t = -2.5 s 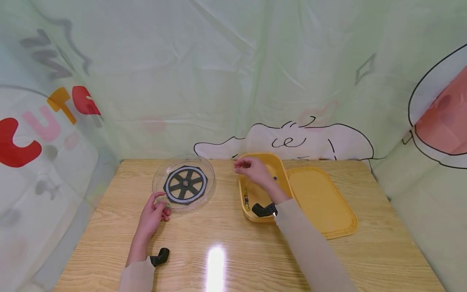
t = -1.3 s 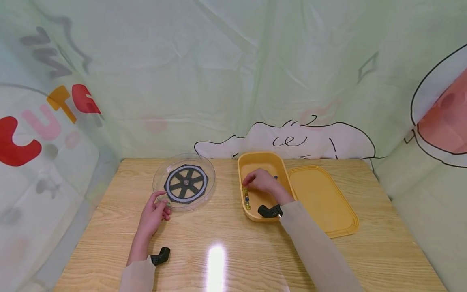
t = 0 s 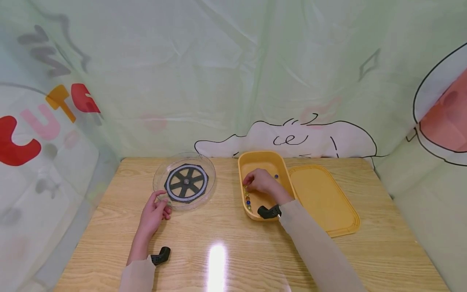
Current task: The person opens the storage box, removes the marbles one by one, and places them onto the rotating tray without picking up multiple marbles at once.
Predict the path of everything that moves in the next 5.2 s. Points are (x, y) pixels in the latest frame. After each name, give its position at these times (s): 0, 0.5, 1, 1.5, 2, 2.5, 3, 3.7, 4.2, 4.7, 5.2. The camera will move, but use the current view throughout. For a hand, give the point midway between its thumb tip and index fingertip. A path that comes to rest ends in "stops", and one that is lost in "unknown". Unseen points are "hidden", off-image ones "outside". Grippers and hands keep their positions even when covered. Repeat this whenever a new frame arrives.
yellow-green glass marble: (246, 190) (246, 189) (245, 183) (245, 177) (243, 174) (230, 178) (215, 183) (195, 189) (191, 190) (191, 190) (189, 202)
right hand: (256, 188) (256, 187) (255, 183) (255, 178) (253, 174) (240, 177) (226, 183) (206, 190) (201, 190) (202, 191) (205, 189)

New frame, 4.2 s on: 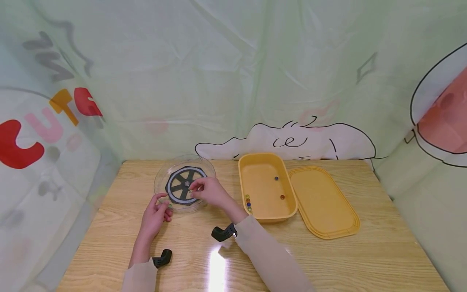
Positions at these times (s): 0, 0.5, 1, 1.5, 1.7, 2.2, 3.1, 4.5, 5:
yellow-green glass marble: (191, 191) (192, 192) (189, 204) stops
right hand: (202, 192) (203, 193) (205, 191) (216, 185) (222, 182) (242, 176) (257, 183) (258, 197) (258, 196)

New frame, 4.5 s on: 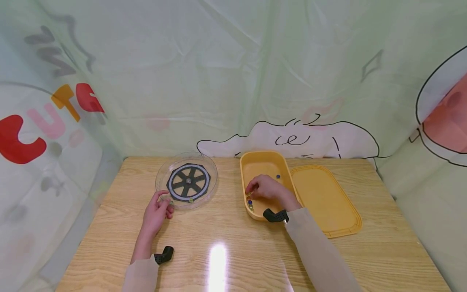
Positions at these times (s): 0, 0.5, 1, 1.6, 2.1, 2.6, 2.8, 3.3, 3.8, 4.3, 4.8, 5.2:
yellow glass marble: (249, 195) (249, 194) (250, 189) (248, 179) (248, 178) (238, 178) (233, 179) (218, 181) (207, 188) (201, 187) (199, 188) (189, 204)
right hand: (260, 195) (260, 195) (259, 189) (258, 180) (256, 179) (249, 179) (243, 181) (229, 182) (218, 188) (211, 188) stops

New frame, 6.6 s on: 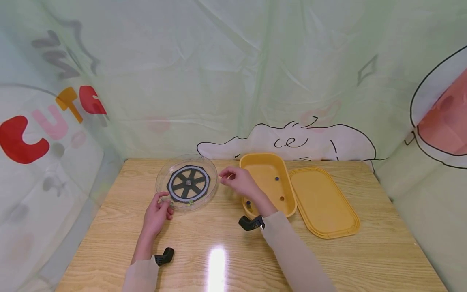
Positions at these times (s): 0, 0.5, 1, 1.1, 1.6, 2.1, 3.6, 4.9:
amber glass marble: (248, 197) (248, 197) (248, 197) (248, 197) (248, 197) (247, 195) (247, 188) (226, 182)
right hand: (231, 178) (244, 175) (254, 177) (255, 178) (256, 185) (256, 193) (257, 189) (237, 182)

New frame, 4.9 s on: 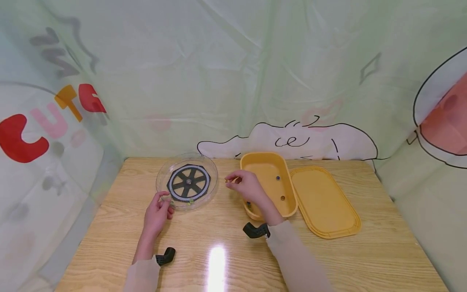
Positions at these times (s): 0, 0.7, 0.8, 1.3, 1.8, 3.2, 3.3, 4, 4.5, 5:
amber glass marble: (227, 182) (210, 187) (206, 189) (199, 189) (198, 189) (194, 200) stops
right hand: (237, 182) (219, 187) (217, 189) (211, 189) (208, 188) (223, 179) (226, 177) (252, 175) (257, 182) (260, 195)

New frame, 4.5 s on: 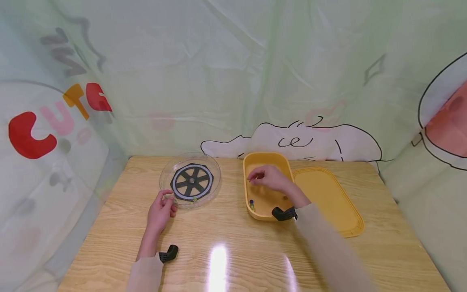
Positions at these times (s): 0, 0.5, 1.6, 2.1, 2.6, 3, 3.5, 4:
dark blue marble: (251, 202) (251, 202) (254, 203) (253, 202) (255, 199) (256, 196) (256, 194) (252, 191)
right hand: (260, 182) (262, 194) (264, 204) (264, 203) (265, 200) (266, 197) (267, 195) (263, 192)

